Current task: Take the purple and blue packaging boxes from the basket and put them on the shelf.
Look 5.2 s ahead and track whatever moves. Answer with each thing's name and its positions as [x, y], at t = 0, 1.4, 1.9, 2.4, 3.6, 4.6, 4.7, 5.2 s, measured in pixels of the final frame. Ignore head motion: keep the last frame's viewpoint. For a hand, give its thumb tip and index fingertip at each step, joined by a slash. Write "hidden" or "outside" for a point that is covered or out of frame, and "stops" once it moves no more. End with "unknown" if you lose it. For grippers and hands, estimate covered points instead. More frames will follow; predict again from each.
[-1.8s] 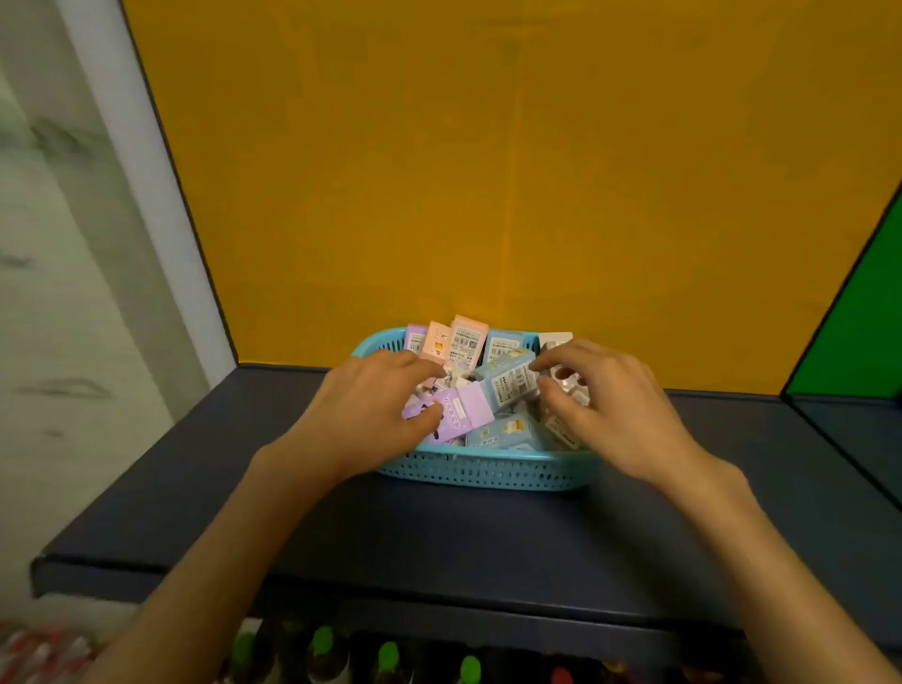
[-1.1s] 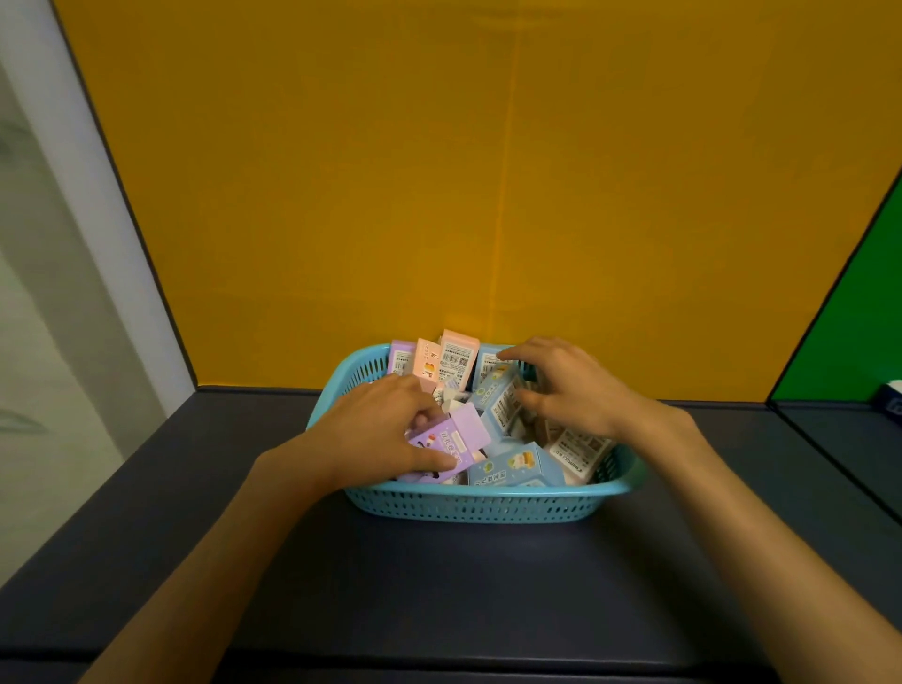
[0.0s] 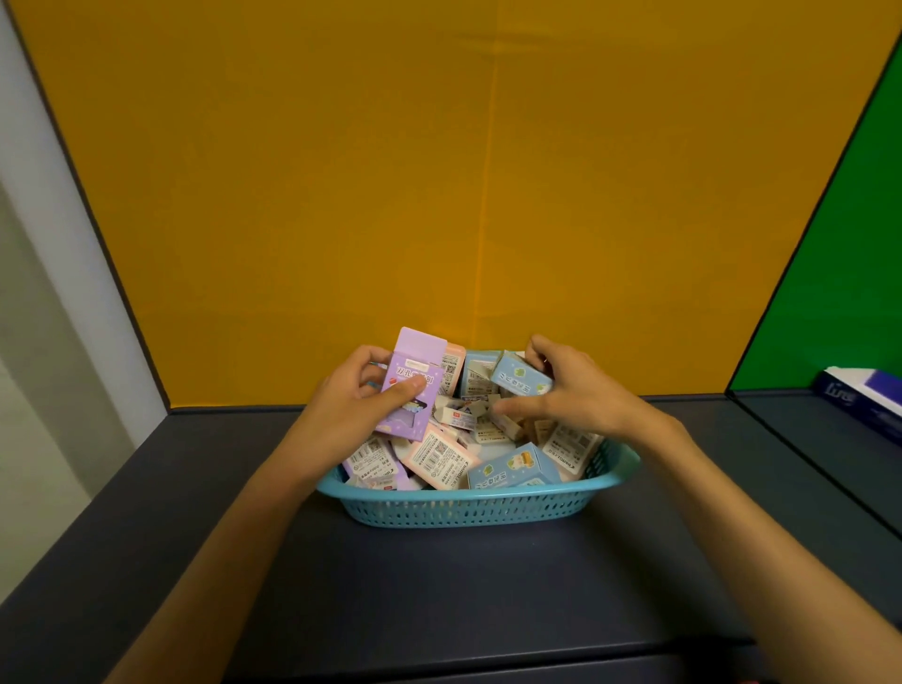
purple packaging box: [413, 384] [836, 453] outside outside outside hidden hidden outside
blue packaging box: [520, 381] outside outside outside outside outside stops
left hand: [421, 379]/[408, 366] [851, 451]/[823, 425] outside outside outside outside outside outside
right hand: [494, 410]/[535, 378] outside outside outside outside outside outside outside

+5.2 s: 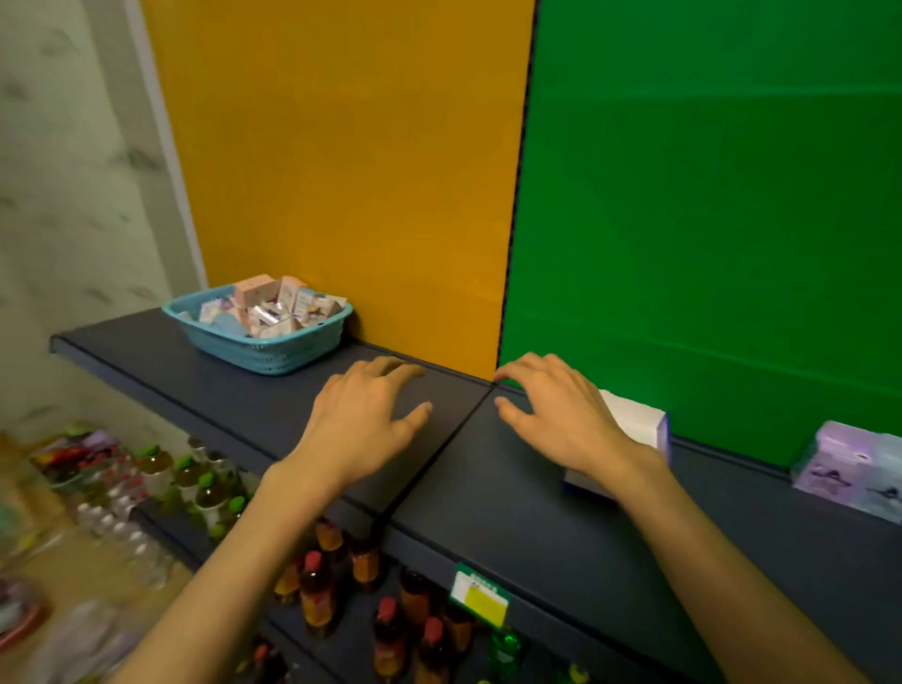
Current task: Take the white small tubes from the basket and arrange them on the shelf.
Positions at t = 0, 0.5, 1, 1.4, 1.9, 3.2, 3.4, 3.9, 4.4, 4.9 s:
small white tube: hidden hidden hidden hidden hidden [213, 284] [224, 278] [283, 346] [383, 431] [460, 408]
small white tube: hidden hidden hidden hidden hidden [251, 303] [261, 302] [319, 387] [415, 485] [484, 435]
left hand: [431, 399]/[425, 363] [212, 375]/[216, 340] [171, 325]/[179, 303] [194, 304]/[205, 290] [231, 304]/[226, 310] [208, 287]/[216, 283] [217, 281]/[227, 278] [276, 351]/[286, 347] [378, 432]/[389, 425] [456, 412]/[464, 404]
right hand: [496, 392]/[493, 371] [304, 376]/[312, 355] [258, 330]/[266, 317] [269, 305]/[275, 297] [266, 304]/[274, 301] [263, 321]/[269, 308] [271, 317]/[284, 304] [323, 403]/[332, 391] [418, 496]/[430, 485] [489, 444]/[497, 437]

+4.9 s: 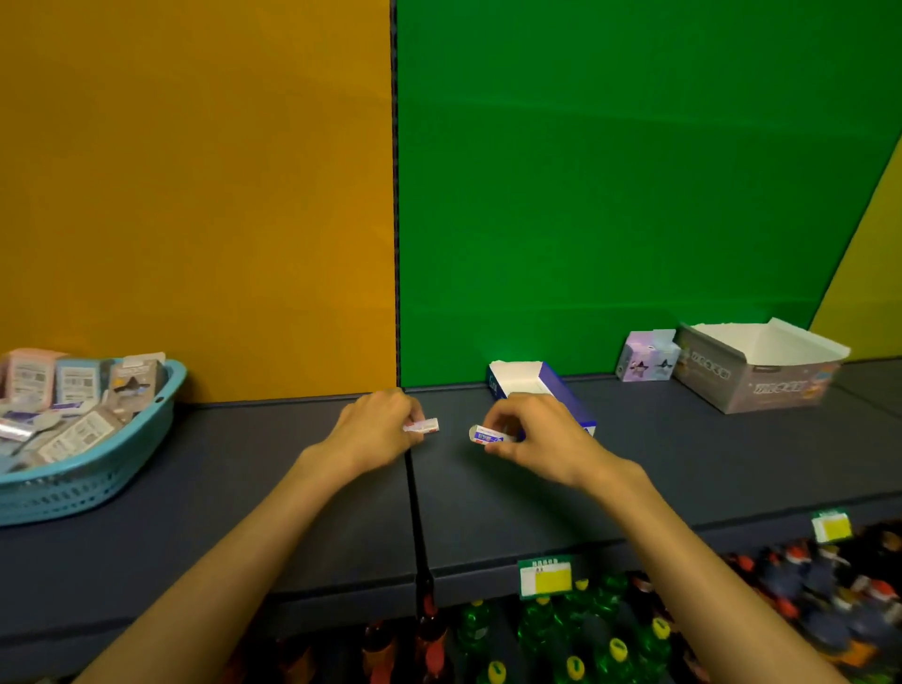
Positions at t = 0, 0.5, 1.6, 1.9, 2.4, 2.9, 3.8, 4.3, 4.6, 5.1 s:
small white tube: [420, 426] [436, 401] [448, 392] stops
small white tube: [489, 436] [479, 389] stops
left hand: [423, 431]/[423, 420] [440, 410]/[436, 395] [452, 391]/[446, 377] [443, 376]/[434, 367] [343, 379]/[324, 357] [76, 462]/[55, 421] outside outside/[12, 417] [18, 430]/[17, 411] outside
right hand: [486, 443]/[488, 434] [483, 391]/[479, 383] [475, 384]/[471, 381] [462, 375]/[457, 369] [366, 367]/[355, 354] [173, 425]/[166, 406] [36, 396]/[42, 383] [65, 375]/[69, 367] [56, 385]/[60, 377] [27, 413]/[38, 408]

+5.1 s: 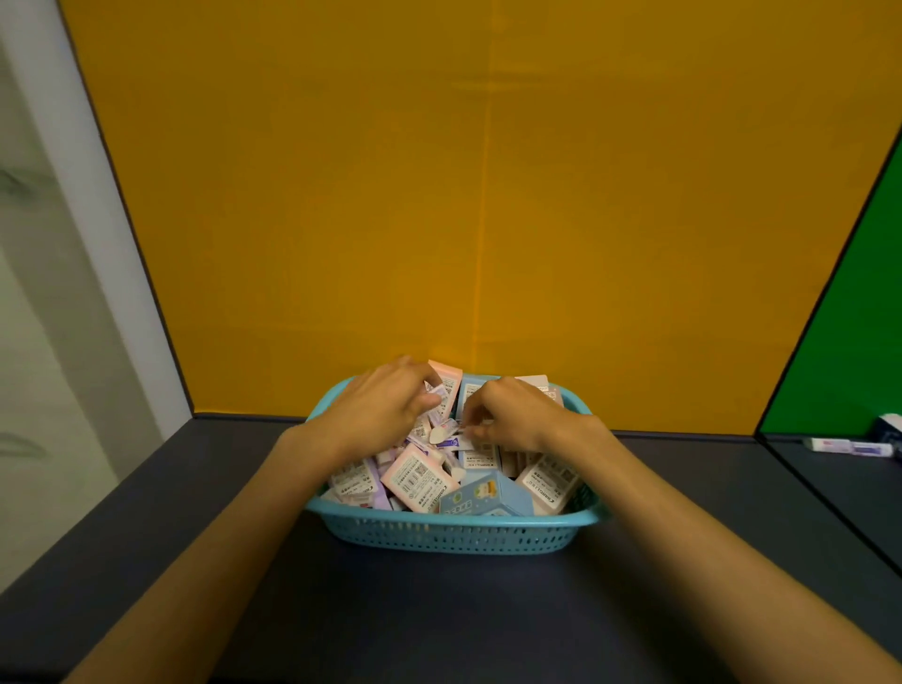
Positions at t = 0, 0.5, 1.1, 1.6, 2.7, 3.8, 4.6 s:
small white tube: hidden [381, 392] [505, 420] [831, 557] [886, 486] [844, 454] hidden
small white tube: [459, 439] [469, 431] [605, 446] outside outside [877, 455] [888, 461]
left hand: [441, 392]/[439, 378] [384, 395]/[392, 375] [512, 427]/[520, 413] [826, 578]/[838, 556] [895, 499]/[888, 484] [842, 459]/[837, 441] [880, 462]/[832, 426]
right hand: [466, 431]/[465, 425] [478, 433]/[466, 423] [613, 462]/[604, 447] outside outside [899, 452]/[879, 447] [890, 456]/[859, 445]

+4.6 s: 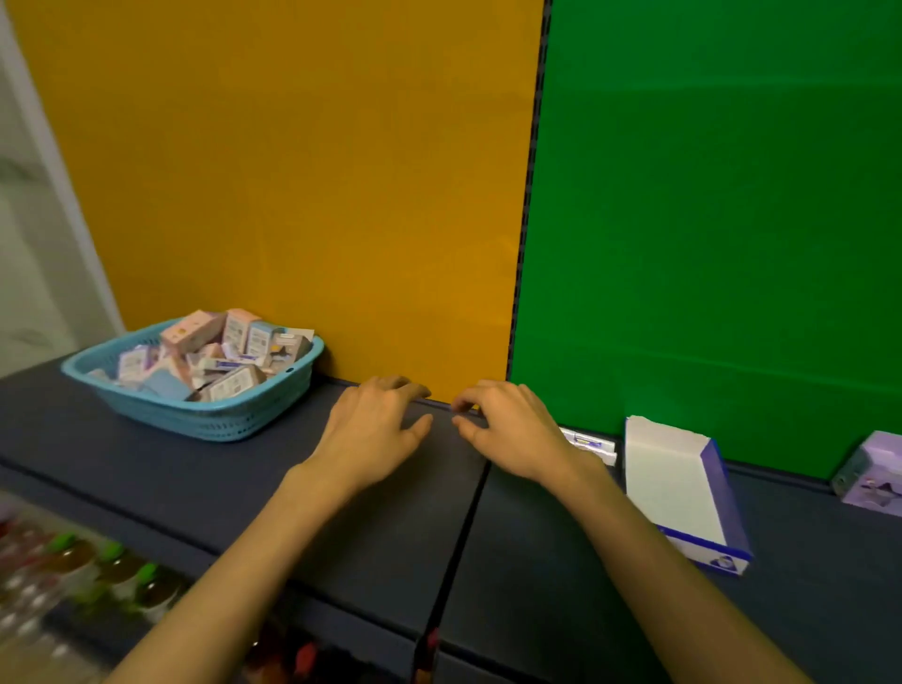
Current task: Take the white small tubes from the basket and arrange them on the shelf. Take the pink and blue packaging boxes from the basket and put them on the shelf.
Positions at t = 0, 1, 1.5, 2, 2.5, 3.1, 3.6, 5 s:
pink packaging box: [192, 331] [192, 331] [192, 331] [191, 331] [200, 331] [140, 313] [117, 311] [348, 537]
blue packaging box: [165, 384] [165, 384] [165, 384] [165, 384] [165, 384] [142, 381] [133, 377] [392, 629]
left hand: [433, 413]/[431, 383] [54, 413]/[75, 381] [92, 354]/[109, 343] [180, 327]/[162, 342] [186, 344]/[184, 328] [130, 335]/[140, 319] [103, 331]/[117, 312] [320, 564]/[355, 522]
right hand: [453, 412]/[450, 404] [178, 398]/[187, 392] [202, 346]/[207, 343] [223, 339]/[229, 339] [175, 349]/[196, 362] [133, 381]/[142, 383] [127, 360]/[147, 367] [372, 614]/[425, 575]

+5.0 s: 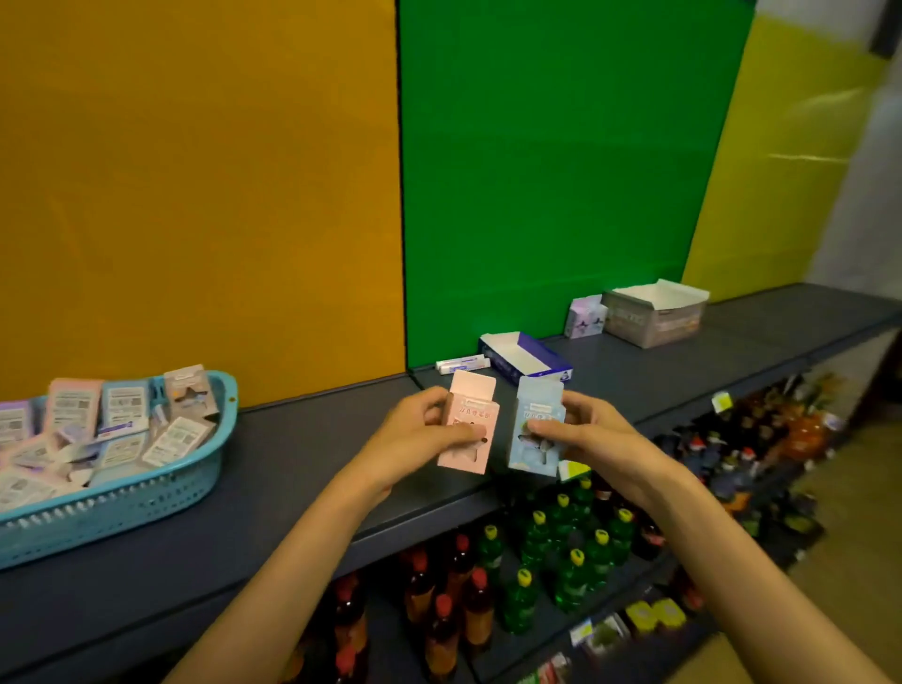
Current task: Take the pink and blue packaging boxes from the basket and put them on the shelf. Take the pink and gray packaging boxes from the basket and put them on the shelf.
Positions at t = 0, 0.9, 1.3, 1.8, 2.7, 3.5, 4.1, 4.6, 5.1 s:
pink packaging box: [468, 423] [626, 361] [577, 323] [549, 324] [551, 323] [551, 323] hidden hidden hidden
blue packaging box: [537, 426] [673, 378] [629, 336] [584, 305] [607, 304] [618, 302] hidden hidden hidden
left hand: [479, 433]/[473, 409] [637, 366]/[631, 344] [582, 331]/[571, 314] [555, 331]/[540, 312] [554, 309]/[543, 303] [494, 362]/[464, 345] [292, 499]/[239, 473] [32, 525]/outside outside
right hand: [526, 426]/[524, 405] [672, 380]/[670, 368] [623, 344]/[619, 329] [574, 312]/[570, 294] [568, 301]/[558, 295] [503, 347]/[480, 338] [351, 429]/[326, 410] [167, 437]/[151, 420] [143, 424]/[131, 411]

